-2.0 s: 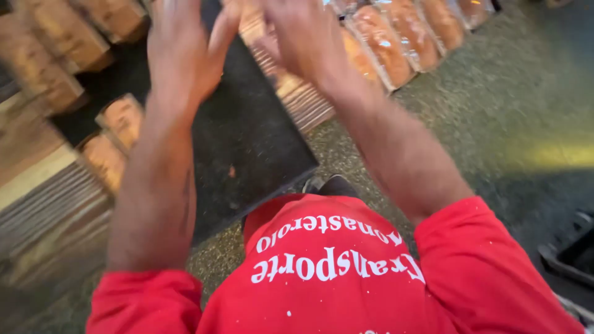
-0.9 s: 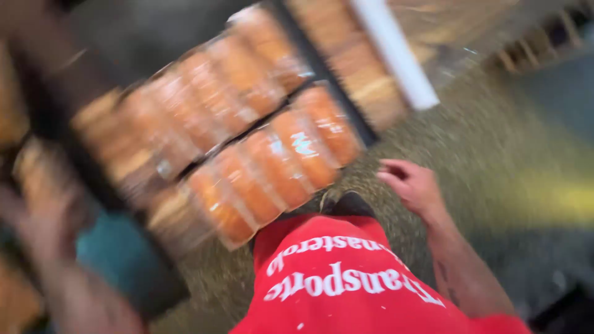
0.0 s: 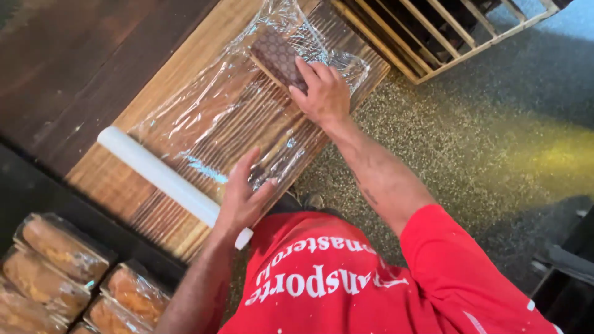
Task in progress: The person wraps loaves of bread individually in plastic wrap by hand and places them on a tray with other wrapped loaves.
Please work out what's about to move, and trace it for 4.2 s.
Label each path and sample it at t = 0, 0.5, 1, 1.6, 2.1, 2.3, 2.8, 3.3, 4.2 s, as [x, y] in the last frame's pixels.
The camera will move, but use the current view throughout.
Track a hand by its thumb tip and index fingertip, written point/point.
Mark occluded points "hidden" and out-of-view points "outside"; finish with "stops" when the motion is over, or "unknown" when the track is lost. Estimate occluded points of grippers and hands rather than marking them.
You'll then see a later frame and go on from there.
loaf in brown paper mold: [281, 61] [287, 43] [296, 65] [296, 65] [296, 65] [296, 65] [296, 65] [290, 68] [292, 61]
clear plastic wrap sheet: [251, 116] [254, 124] [277, 122] [277, 111] [265, 119] [264, 121] [258, 124] [231, 114] [261, 107]
left hand: [278, 184]/[258, 149] [285, 57]/[288, 31] [314, 15]/[308, 18] outside [244, 25]/[242, 25] [250, 27]/[249, 21] [237, 32]/[240, 32] [306, 56]/[292, 30] [256, 30]/[249, 29]
right hand: [288, 91]/[297, 63] [355, 70]/[364, 63] [376, 77]/[377, 80] [380, 79]/[380, 80] [354, 104]/[356, 108] [358, 75]/[370, 50] [344, 100]/[348, 103] [299, 95]/[306, 62] [305, 84]/[305, 64]

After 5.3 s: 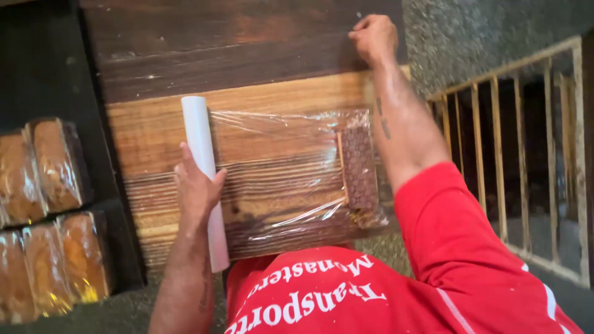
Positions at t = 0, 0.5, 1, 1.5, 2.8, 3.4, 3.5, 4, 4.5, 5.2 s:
white roll of plastic wrap: [205, 183] [186, 181] [186, 181] [195, 181] [196, 188] stops
razor blade: [354, 33] [303, 112] [339, 83] [376, 52] [365, 48] stops
clear plastic wrap sheet: [292, 176] [286, 183] [305, 172] [290, 174] [335, 165] [335, 161] [338, 161] [338, 158] [361, 162] [365, 164]
left hand: [222, 169]/[180, 142] [287, 118]/[311, 114] [282, 115]/[313, 109] [215, 173]/[184, 150] [275, 192]/[257, 206] [326, 207]/[310, 215] [327, 210]/[309, 212] [347, 214]/[316, 217] [355, 212]/[352, 208] [372, 183]/[365, 184]
right hand: [353, 37]/[353, 33] [301, 113]/[305, 117] [312, 258]/[315, 253] [375, 64]/[379, 59] [296, 126]/[297, 114] [295, 100]/[297, 96] [294, 98]/[295, 96] [305, 93]/[295, 88] [363, 122]/[336, 116] [389, 139]/[386, 135]

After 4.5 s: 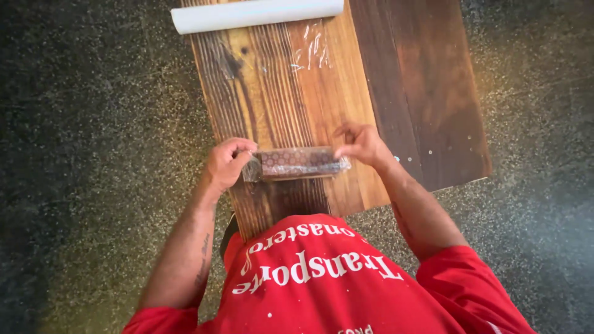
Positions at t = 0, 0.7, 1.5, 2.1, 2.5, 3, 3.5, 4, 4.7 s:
clear plastic wrap sheet: [297, 159] [296, 162] [297, 163] [303, 162] [308, 158] [301, 168] [299, 171] [295, 168] [304, 155]
left hand: [251, 153]/[254, 149] [276, 175]/[275, 168] [261, 178]/[266, 173] [295, 179]/[299, 139] [293, 176]/[302, 147] [339, 175]/[345, 156] [317, 172]/[339, 139] [283, 182]/[298, 146] [299, 183]/[299, 141]
right hand: [334, 155]/[336, 134] [323, 172]/[325, 172] [336, 193]/[329, 186] [323, 178]/[346, 153] [343, 153]/[342, 156] [345, 152]/[344, 155] [307, 190]/[321, 165] [299, 156]/[314, 144] [335, 149]/[330, 156]

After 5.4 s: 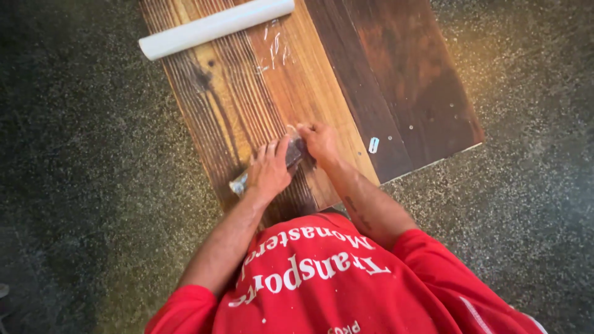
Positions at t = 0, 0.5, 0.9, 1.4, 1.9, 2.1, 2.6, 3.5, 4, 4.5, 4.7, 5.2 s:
loaf in brown paper mold: [274, 161] [256, 171] [246, 172] [250, 165] [105, 73] [94, 20] outside outside hidden hidden hidden hidden
clear plastic wrap sheet: [277, 160] [251, 172] [241, 174] [245, 165] [94, 71] [85, 17] outside outside hidden hidden hidden hidden
clear plastic wrap sheet: hidden hidden hidden hidden hidden hidden hidden outside [212, 53] [213, 44] [226, 54] [222, 57]
left hand: [296, 168]/[287, 136] [257, 186]/[249, 146] [258, 187]/[246, 157] [246, 186]/[248, 169] [113, 124]/[130, 85] [87, 69]/[111, 29] [82, 48]/[85, 42] outside [113, 74]/[130, 82] [179, 98]/[185, 104] [181, 106]/[187, 110] [187, 89]/[186, 91]
right hand: [295, 129]/[301, 137] [254, 187]/[253, 167] [232, 181]/[240, 151] [253, 190]/[267, 161] [132, 103]/[154, 86] [127, 49]/[159, 40] outside outside [190, 94]/[194, 102] [186, 95]/[190, 99] [190, 96]/[196, 97] [194, 99]/[203, 102]

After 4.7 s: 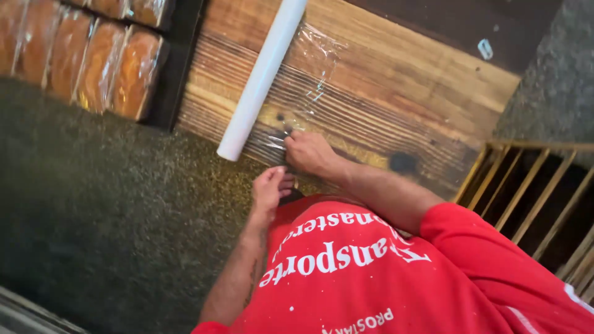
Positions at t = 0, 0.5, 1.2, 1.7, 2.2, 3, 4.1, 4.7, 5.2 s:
white roll of plastic wrap: [264, 74] [264, 74] [264, 74] [264, 74] [264, 74] [264, 74] [264, 74] [290, 71] [271, 64]
clear plastic wrap sheet: [304, 93] [302, 99] [292, 101] [299, 97] [282, 96] [272, 69] [434, 141] [367, 110] [356, 109]
left hand: [282, 171]/[286, 170] [277, 153]/[275, 156] [269, 151]/[274, 155] [267, 151]/[269, 152] [279, 149]/[266, 149] [248, 167]/[234, 165] [445, 140]/[452, 133] [311, 69]/[321, 11] [346, 81]/[362, 54]
right hand: [288, 157]/[293, 153] [298, 156]/[306, 151] [288, 158]/[294, 153] [312, 129]/[314, 129] [293, 88]/[288, 102] outside [559, 55]/[558, 58] [502, 44]/[492, 60] [503, 51]/[492, 69]

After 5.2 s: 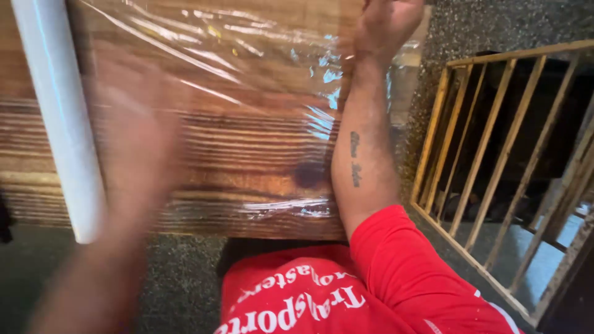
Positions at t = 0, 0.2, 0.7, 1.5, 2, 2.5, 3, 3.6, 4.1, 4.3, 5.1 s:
loaf in brown paper mold: hidden hidden hidden outside outside outside outside [304, 109] [330, 105] stops
clear plastic wrap sheet: [232, 116] [235, 113] [258, 115] [198, 110] [198, 110] [198, 110] [198, 110] [198, 110] [246, 87] [252, 86] [252, 100]
left hand: [176, 101]/[157, 65] [344, 234]/[343, 204] [370, 250]/[384, 221] outside outside outside outside [88, 260]/[121, 232] [238, 164]/[260, 137] [384, 159]/[411, 156] [397, 3]/outside
right hand: outside/[380, 3] outside [382, 35]/outside outside outside outside outside [281, 141]/[333, 135] [376, 176]/[396, 175] [362, 177]/[363, 185] [359, 206]/[364, 202]

